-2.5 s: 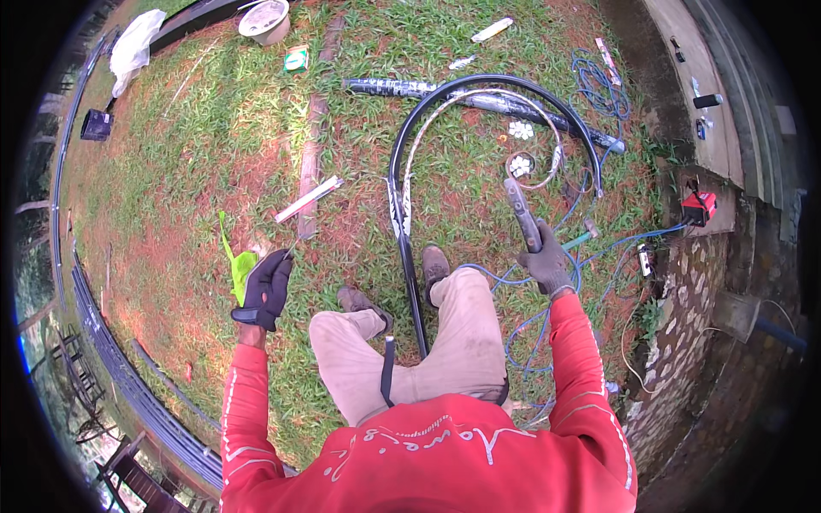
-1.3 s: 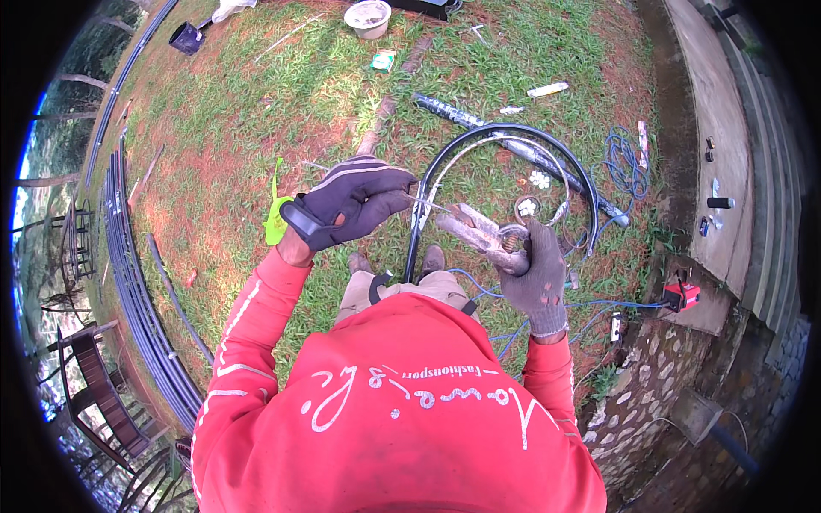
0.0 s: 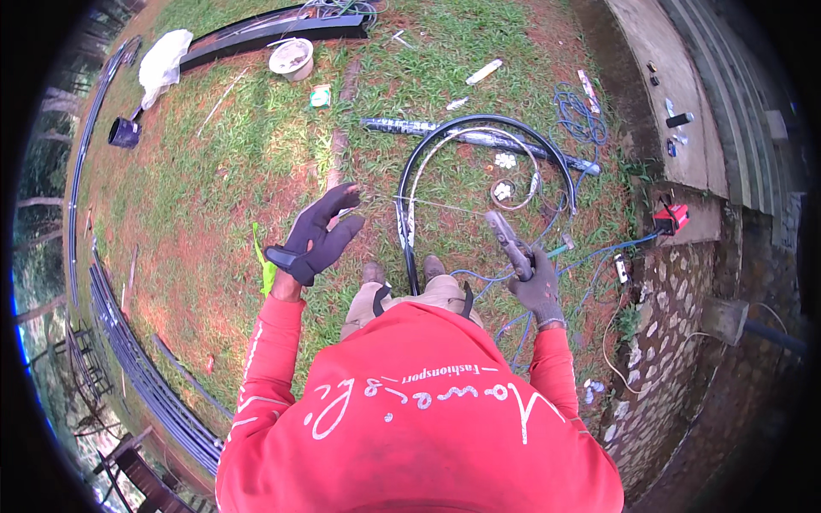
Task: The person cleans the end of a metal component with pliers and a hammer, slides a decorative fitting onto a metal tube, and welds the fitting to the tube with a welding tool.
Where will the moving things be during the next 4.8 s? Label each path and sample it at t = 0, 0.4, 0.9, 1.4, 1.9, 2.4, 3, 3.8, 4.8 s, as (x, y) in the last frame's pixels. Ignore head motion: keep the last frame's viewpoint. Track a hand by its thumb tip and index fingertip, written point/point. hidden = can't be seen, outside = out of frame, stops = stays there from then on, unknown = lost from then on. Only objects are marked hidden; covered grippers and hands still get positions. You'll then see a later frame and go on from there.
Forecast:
welding electrode holder: (509, 244) (528, 386) (455, 429) (480, 423) (429, 414) (356, 301) (409, 286) (351, 377) (358, 368)
left hand: (359, 225)/(356, 189) (346, 237)/(353, 216) (482, 259)/(495, 241) (598, 307)/(602, 300) (612, 310)/(610, 307) (617, 328)/(616, 330) (580, 384)/(578, 386) (537, 435)/(537, 433) (453, 415)/(446, 421)
right hand: (513, 282)/(531, 253) (501, 389)/(509, 394) (442, 410)/(438, 411) (477, 407)/(471, 409) (436, 394)/(416, 397) (386, 274)/(361, 270) (426, 298)/(404, 288) (377, 369)/(363, 356) (368, 361)/(361, 358)

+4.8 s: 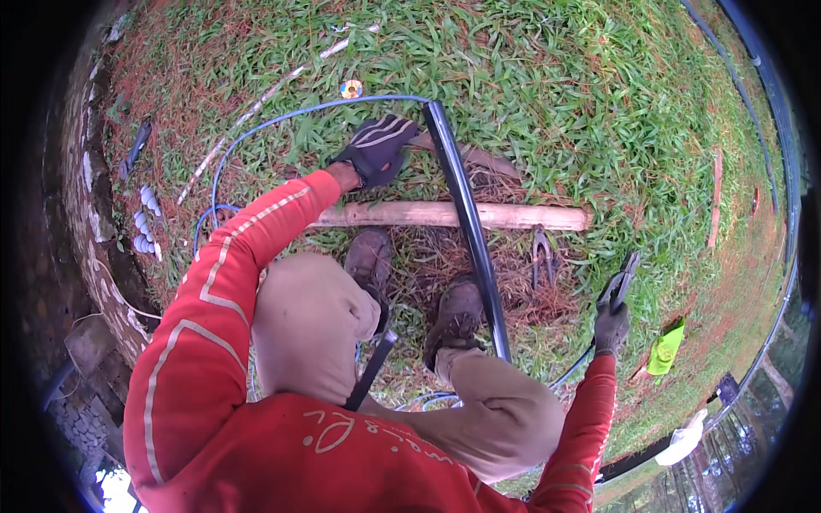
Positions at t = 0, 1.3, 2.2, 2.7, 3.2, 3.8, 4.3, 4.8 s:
welding electrode holder: (623, 282) (602, 281) stops
dark flat wooden stick: (467, 153) (350, 47) (372, 63) stops
thick pale bamboo pole: (443, 214) (443, 214) (393, 191) (386, 152) (367, 159) (389, 149) (389, 153) (414, 158)
curved black metal tube: (477, 244) (473, 223) (485, 214) (491, 199) (487, 195) (469, 211) stops
left hand: (401, 156)/(414, 127) (308, 96)/(299, 76) (432, 201)/(433, 173) (440, 140)/(432, 124) (375, 189)/(373, 168) (290, 219)/(292, 212) (196, 189)/(195, 179) (151, 216)/(149, 218)
right hand: (605, 303)/(614, 305) (475, 300)/(494, 278) (480, 302)/(498, 290) (490, 299)/(511, 283) (488, 295)/(509, 277) (577, 120)/(582, 128) (564, 104)/(567, 96) (619, 125)/(626, 125)

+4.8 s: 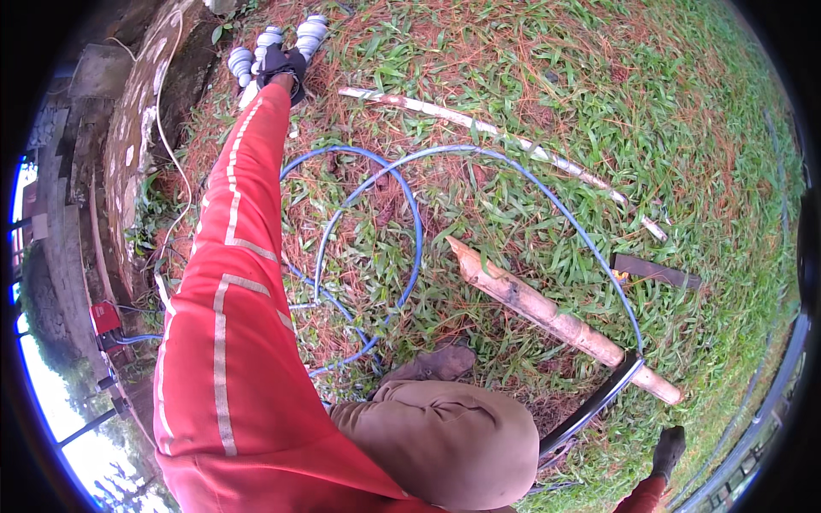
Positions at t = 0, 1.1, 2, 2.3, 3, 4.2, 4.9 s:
silver decorative finial: (310, 36) (315, 1) (737, 366) (701, 408) (679, 401) (669, 412) (667, 414)
rusty pincer pliers: (555, 453) (555, 453) (558, 439) (558, 436) (652, 504) (671, 488) (672, 491)
left hand: (289, 48)/(283, 46) outside (759, 362)/(752, 374) (720, 391)/(722, 417) (695, 401)/(701, 398) (689, 411)/(691, 407) (690, 412)/(694, 412)
right hand: (669, 430)/(671, 433) (581, 488)/(588, 492) (542, 448)/(555, 447) (537, 445)/(552, 442) outside/(649, 503) (627, 504)/(668, 495) (627, 500)/(668, 495)

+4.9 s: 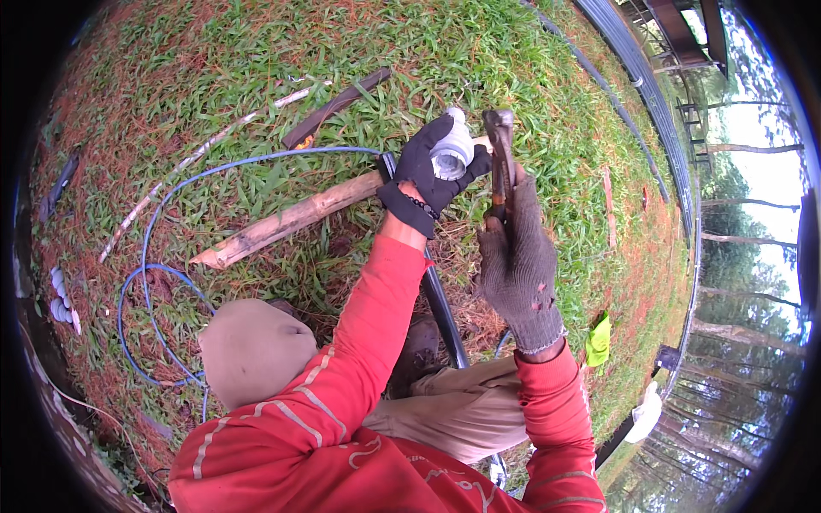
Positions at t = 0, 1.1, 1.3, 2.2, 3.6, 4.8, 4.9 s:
silver decorative finial: (452, 149) (461, 150) (451, 146) (460, 155) (462, 162) (455, 159) (450, 161)
rusty pincer pliers: (500, 160) (506, 175) (489, 178) (504, 168) (508, 165) (494, 160) (466, 186)
left hand: (443, 119)/(460, 116) (443, 122)/(456, 122) (431, 119)/(450, 117) (451, 127)/(456, 128) (448, 135)/(457, 134) (441, 127)/(450, 128) (436, 131)/(447, 132)
right hand: (492, 227)/(517, 167) (500, 234)/(521, 181) (490, 233)/(509, 180) (495, 232)/(512, 179) (502, 234)/(518, 182) (497, 226)/(519, 172) (483, 236)/(490, 183)

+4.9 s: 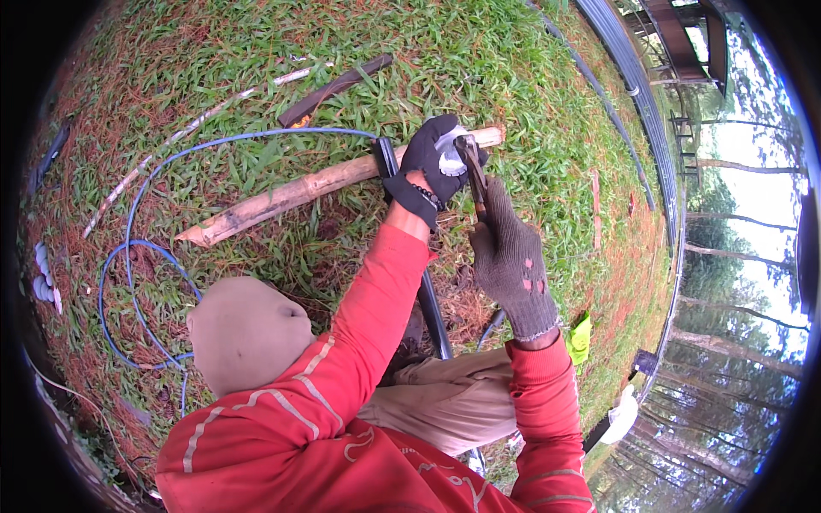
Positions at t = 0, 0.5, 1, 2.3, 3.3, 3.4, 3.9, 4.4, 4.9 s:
rusty pincer pliers: (473, 174) (510, 155) (485, 180) (494, 159) (495, 161) (525, 152) (479, 157) (506, 161) (477, 166)
right hand: (483, 226)/(495, 174) (497, 222)/(517, 174) (491, 230)/(508, 185) (495, 221)/(511, 175) (498, 219)/(509, 176) (512, 214)/(535, 172) (485, 209)/(500, 160) (494, 224)/(514, 180) (491, 217)/(498, 172)

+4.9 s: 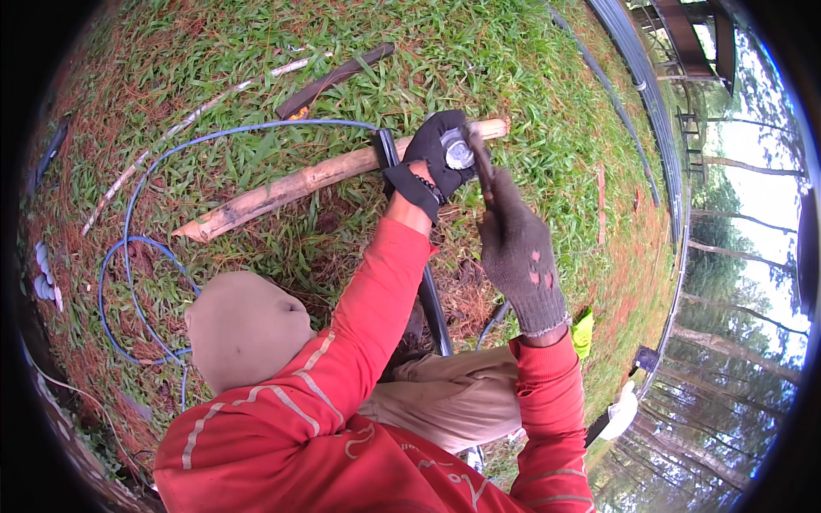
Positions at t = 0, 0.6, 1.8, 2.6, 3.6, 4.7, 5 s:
silver decorative finial: (457, 149) (464, 147) (468, 152) (453, 141) (444, 146) (443, 155) (433, 150)
rusty pincer pliers: (481, 162) (510, 158) (513, 156) (484, 163) (486, 174) (486, 169) (475, 169)
left hand: (449, 114)/(458, 117) (450, 116)/(458, 118) (452, 117)/(465, 120) (435, 111)/(455, 116) (414, 118)/(438, 121) (431, 129)/(449, 133) (412, 121)/(443, 127)
right hand: (495, 214)/(503, 168) (512, 216)/(527, 170) (506, 220)/(520, 173) (500, 217)/(523, 175) (494, 220)/(515, 180) stops

